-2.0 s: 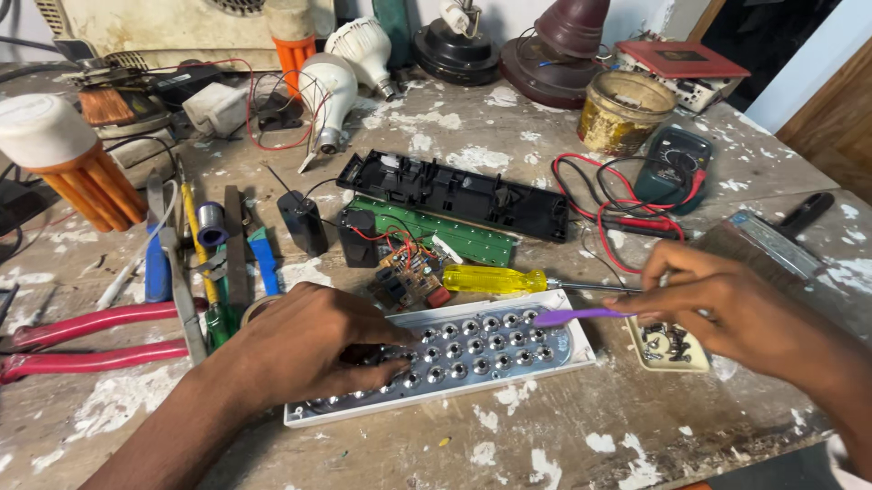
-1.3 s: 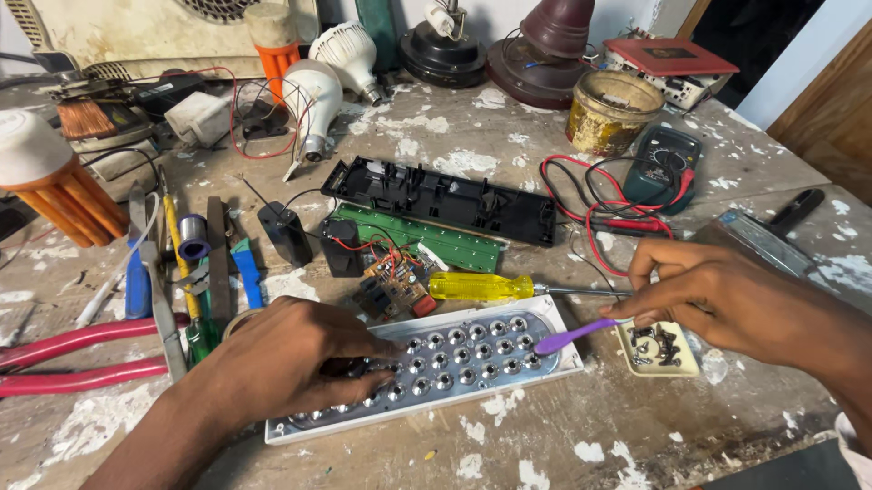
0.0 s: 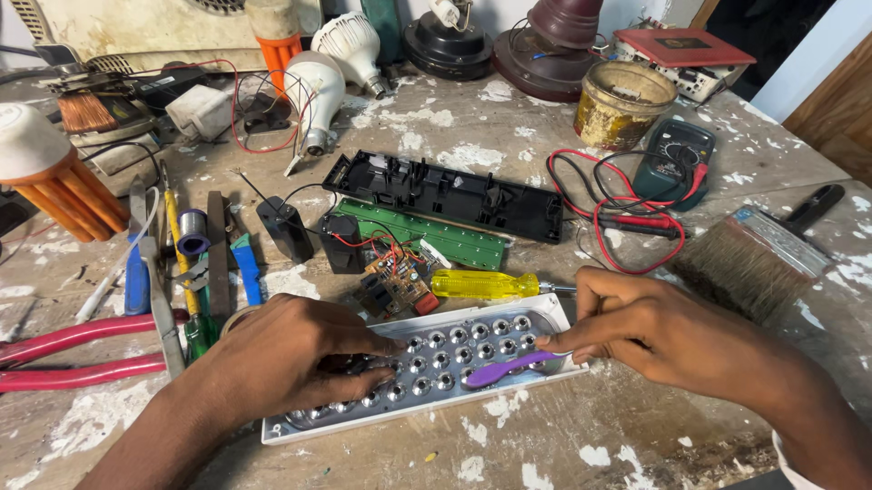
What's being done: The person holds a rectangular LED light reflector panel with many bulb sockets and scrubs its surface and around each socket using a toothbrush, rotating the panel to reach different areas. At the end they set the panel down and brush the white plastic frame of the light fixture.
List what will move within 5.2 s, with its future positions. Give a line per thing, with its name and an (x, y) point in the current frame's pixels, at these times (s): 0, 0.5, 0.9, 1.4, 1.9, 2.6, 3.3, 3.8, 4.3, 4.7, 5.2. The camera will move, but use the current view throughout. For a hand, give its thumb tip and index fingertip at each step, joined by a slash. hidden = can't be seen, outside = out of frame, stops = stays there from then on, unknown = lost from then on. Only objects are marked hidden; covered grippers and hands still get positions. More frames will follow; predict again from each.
purple toothbrush: (556, 354) (568, 342) (609, 328) (590, 311) (600, 305) (609, 306) (522, 338) (541, 287) (545, 278) (524, 304) (533, 268)
silver LED reflector panel: (420, 369) (420, 369) (420, 369) (420, 369) (420, 369) (420, 369) (420, 369) (418, 363) (423, 362) (436, 359) (439, 356)
white plastic light frame: (424, 373) (424, 373) (424, 373) (424, 373) (424, 373) (424, 373) (424, 373) (422, 369) (427, 366) (440, 363) (443, 361)
left hand: (374, 387)/(402, 350) (375, 385)/(397, 353) (373, 387)/(398, 354) (371, 385)/(394, 351) (370, 383)/(395, 350) (370, 382)/(393, 347) (376, 382)/(379, 342) (386, 404)/(382, 340) (386, 393)/(382, 331) (330, 370)/(334, 341) (309, 352)/(321, 340)
right hand: (608, 354)/(550, 353) (606, 348)/(555, 338) (644, 336)/(594, 319) (636, 328)/(578, 305) (649, 324)/(594, 297) (666, 331)/(616, 307) (548, 345)/(538, 303) (538, 300)/(547, 280) (530, 289)/(537, 294) (544, 314)/(544, 319) (544, 280)/(553, 277)

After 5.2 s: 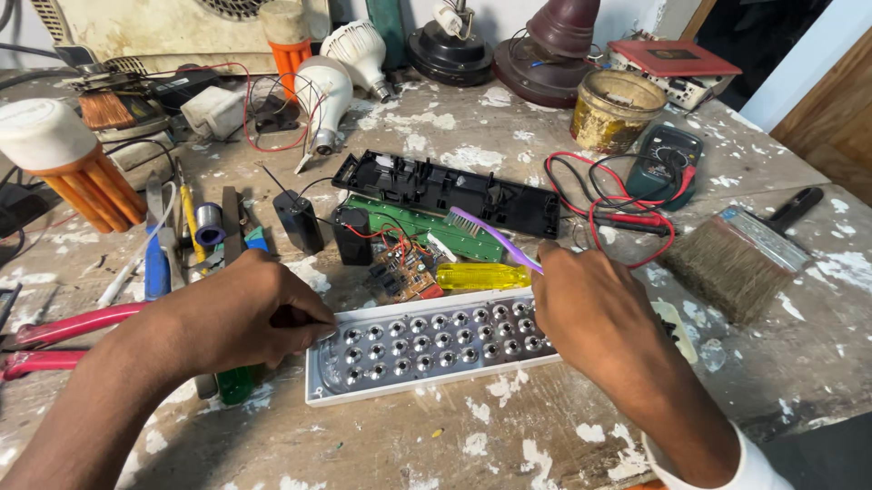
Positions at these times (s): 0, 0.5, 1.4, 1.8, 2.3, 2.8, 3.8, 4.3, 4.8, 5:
purple toothbrush: (531, 264) (542, 255) (567, 241) (583, 195) (456, 167) (436, 229) (431, 257) (443, 239) (469, 204) (439, 249)
silver LED reflector panel: (443, 342) (443, 340) (462, 325) (454, 286) (382, 330) (356, 272) (373, 300) stops
left hand: (316, 342)/(327, 332) (324, 341)/(324, 341) (326, 340)/(321, 348) (341, 296)/(337, 300) (384, 295)/(409, 268) (314, 228)/(394, 245) (281, 230)/(410, 260) (285, 225)/(417, 255) (296, 226)/(419, 253) (283, 223)/(410, 249)
right hand: (542, 275)/(550, 274) (543, 268)/(558, 270) (560, 271)/(553, 275) (569, 216)/(556, 233) (440, 183)/(454, 178) (409, 254)/(452, 227) (406, 281)/(462, 261) (415, 255)/(476, 248) (452, 207)/(509, 217) (412, 268)/(476, 256)

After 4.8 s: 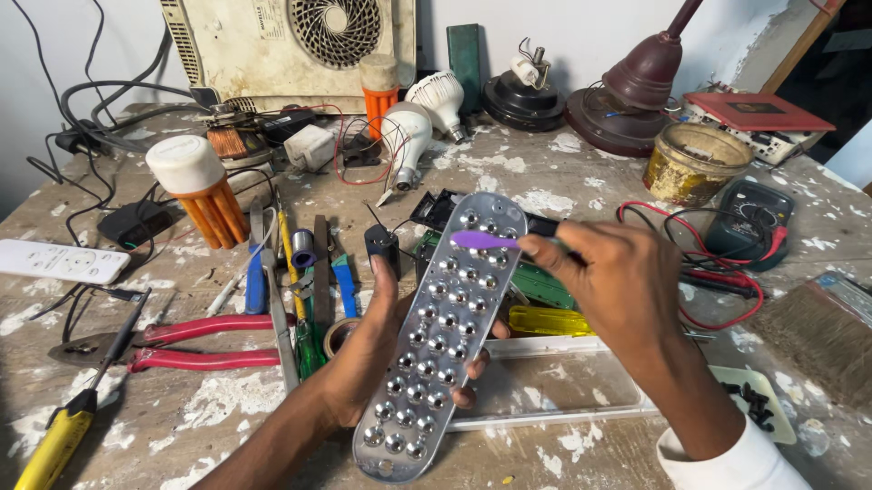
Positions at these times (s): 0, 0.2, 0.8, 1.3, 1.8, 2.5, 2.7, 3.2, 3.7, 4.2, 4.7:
purple toothbrush: (540, 246) (507, 289) (530, 265) (548, 238) (511, 285) (501, 304) (540, 251) (507, 290) (502, 306) (507, 296) (503, 291)
silver LED reflector panel: (441, 335) (438, 330) (433, 320) (430, 316) (428, 306) (426, 301) (417, 296) (411, 286) (402, 276) (398, 262) (385, 255)
left hand: (377, 256)/(485, 290) (366, 252)/(477, 286) (376, 255)/(476, 283) (390, 255)/(469, 282) (388, 248)/(458, 291) (382, 244)/(458, 290) (374, 239)/(451, 278) (361, 232)/(437, 263) (356, 221)/(436, 253) (339, 217)/(429, 232) (322, 220)/(429, 229)
right hand: (522, 249)/(579, 263) (480, 305)/(543, 299) (505, 269)/(559, 275) (532, 235)/(591, 254) (483, 302)/(546, 289) (478, 325)/(532, 304) (511, 259)/(567, 262) (483, 320)/(541, 298) (482, 336)/(530, 310) (483, 325)/(543, 302) (478, 313)/(536, 297)

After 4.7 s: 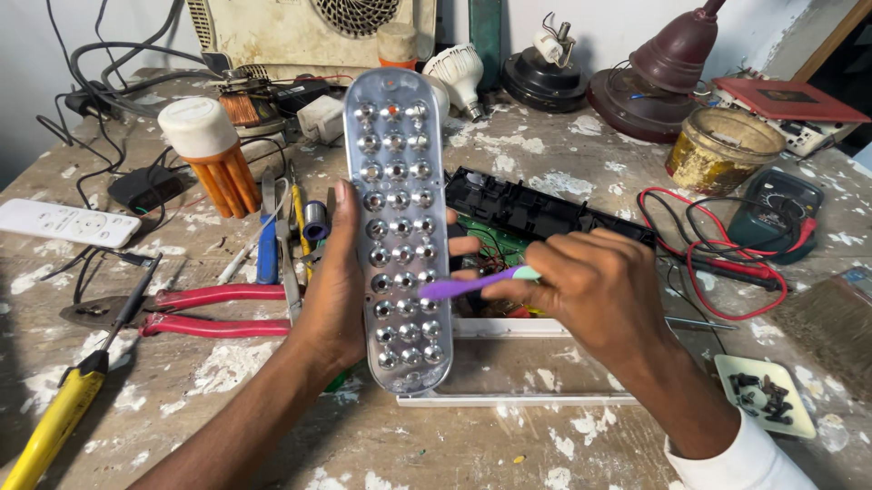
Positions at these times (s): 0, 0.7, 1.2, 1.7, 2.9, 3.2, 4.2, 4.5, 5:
purple toothbrush: (518, 274) (500, 289) (540, 248) (499, 299) (529, 260) (484, 310) (504, 280) (533, 250) (558, 231)
silver LED reflector panel: (399, 231) (387, 223) (438, 212) (416, 200) (457, 222) (436, 211) (457, 228) (471, 241) (477, 256)
left hand: (337, 191)/(444, 207) (318, 189)/(433, 197) (404, 209)/(469, 196) (371, 197)/(440, 178) (406, 212)/(479, 208) (387, 207)/(464, 200) (410, 217)/(483, 218) (424, 229)/(490, 243) (424, 230)/(497, 252)
right hand: (490, 294)/(550, 281) (474, 314)/(532, 293) (509, 261)/(567, 268) (475, 325)/(527, 301) (498, 276)/(543, 273) (463, 339)/(494, 304) (473, 300)/(525, 285) (504, 262)/(558, 266) (525, 235)/(586, 254)

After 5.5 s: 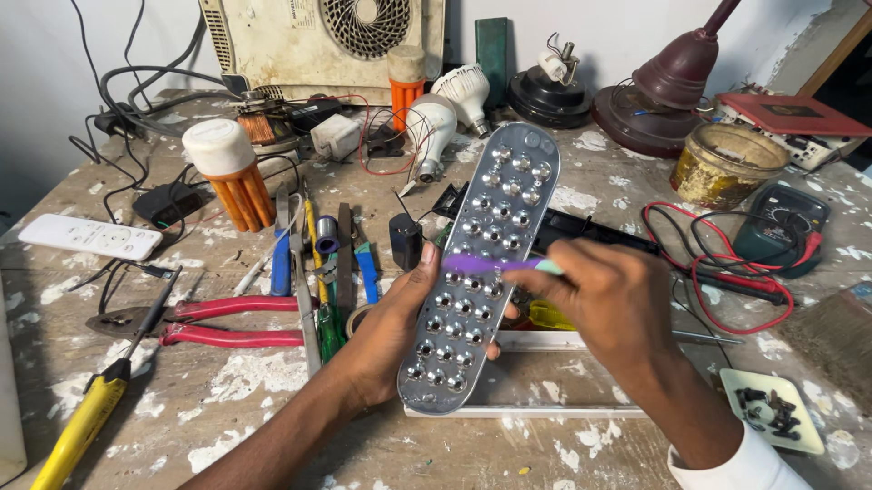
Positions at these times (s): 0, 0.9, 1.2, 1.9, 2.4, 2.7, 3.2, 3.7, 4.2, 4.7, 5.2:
purple toothbrush: (540, 265) (607, 216) (599, 220) (596, 220) (566, 243) (583, 229) (571, 238) (518, 298) (496, 324) (523, 309) (506, 285)
silver LED reflector panel: (478, 268) (484, 287) (479, 279) (448, 251) (453, 257) (451, 255) (448, 245) (426, 223) (407, 213) (391, 200) (413, 218)
left hand: (427, 247)/(489, 272) (438, 257)/(497, 282) (436, 249)/(503, 284) (399, 228)/(471, 234) (406, 234)/(477, 247) (404, 233)/(474, 251) (394, 226)/(471, 243) (372, 211)/(453, 209) (355, 206)/(434, 199) (334, 208)/(415, 196) (356, 219)/(441, 208)
right hand: (509, 278)/(569, 283) (576, 216)/(632, 251) (570, 221)/(618, 250) (567, 227)/(617, 243) (537, 260)/(584, 262) (552, 237)/(606, 249) (542, 248)/(593, 253) (497, 325)/(547, 304) (478, 356)/(522, 324) (510, 337)/(548, 309) (479, 308)/(543, 298)

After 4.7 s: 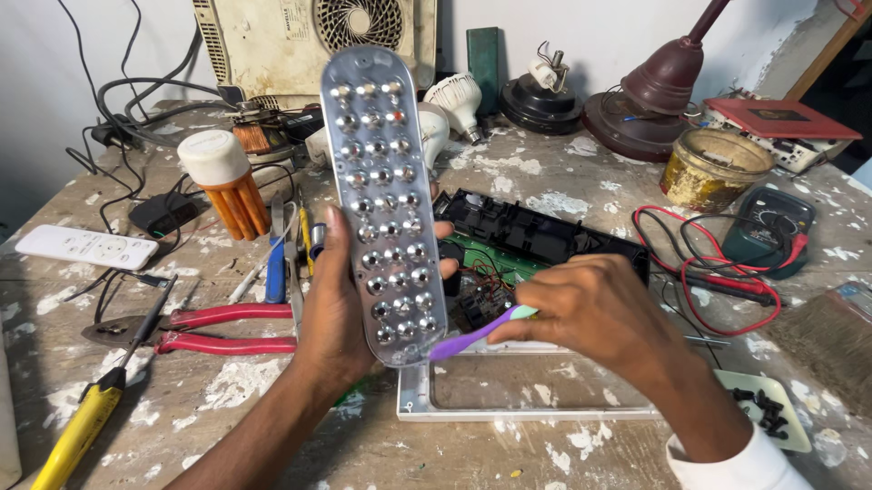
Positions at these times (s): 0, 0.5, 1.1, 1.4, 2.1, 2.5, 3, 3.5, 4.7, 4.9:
purple toothbrush: (516, 313) (498, 289) (520, 272) (491, 333) (467, 308) (499, 288) (541, 252) (493, 293) (542, 252) (513, 277)
silver LED reflector panel: (384, 207) (406, 224) (406, 227) (424, 245) (451, 281) (448, 262) (472, 283) (451, 265) (462, 274) (457, 266)
left hand: (327, 216)/(408, 202) (349, 226)/(433, 214) (356, 225)/(427, 219) (385, 239)/(426, 248) (427, 277)/(481, 267) (399, 237)/(474, 243) (390, 249)/(475, 244) (351, 232)/(457, 233) (384, 246)/(470, 249) (378, 242)/(462, 247)
right hand: (503, 341)/(541, 313) (472, 312)/(536, 302) (491, 292)/(549, 291) (461, 373)/(489, 309) (451, 323)/(463, 291) (475, 304)/(514, 289) (517, 256)/(551, 255) (465, 311)/(522, 306) (515, 256)/(572, 276) (487, 289)/(532, 292)

